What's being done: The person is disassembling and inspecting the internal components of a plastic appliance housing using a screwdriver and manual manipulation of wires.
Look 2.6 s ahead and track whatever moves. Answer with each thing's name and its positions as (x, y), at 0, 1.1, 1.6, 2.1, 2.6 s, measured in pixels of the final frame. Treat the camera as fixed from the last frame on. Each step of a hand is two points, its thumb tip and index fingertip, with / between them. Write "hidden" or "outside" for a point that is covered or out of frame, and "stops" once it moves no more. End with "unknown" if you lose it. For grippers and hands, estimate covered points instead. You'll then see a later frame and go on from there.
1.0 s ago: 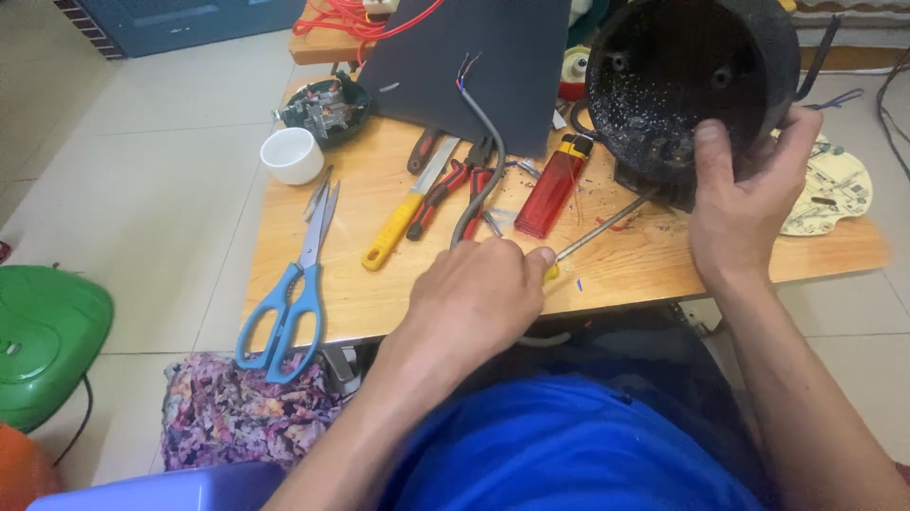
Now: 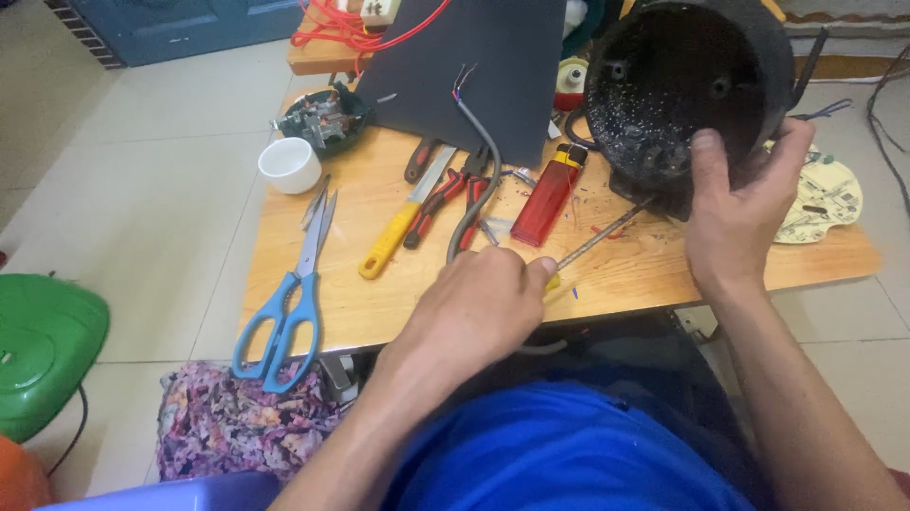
left hand: (550, 262)/(505, 317) (567, 316)/(514, 250) (551, 258)/(513, 268) (588, 276)/(531, 268) (552, 304)/(519, 250)

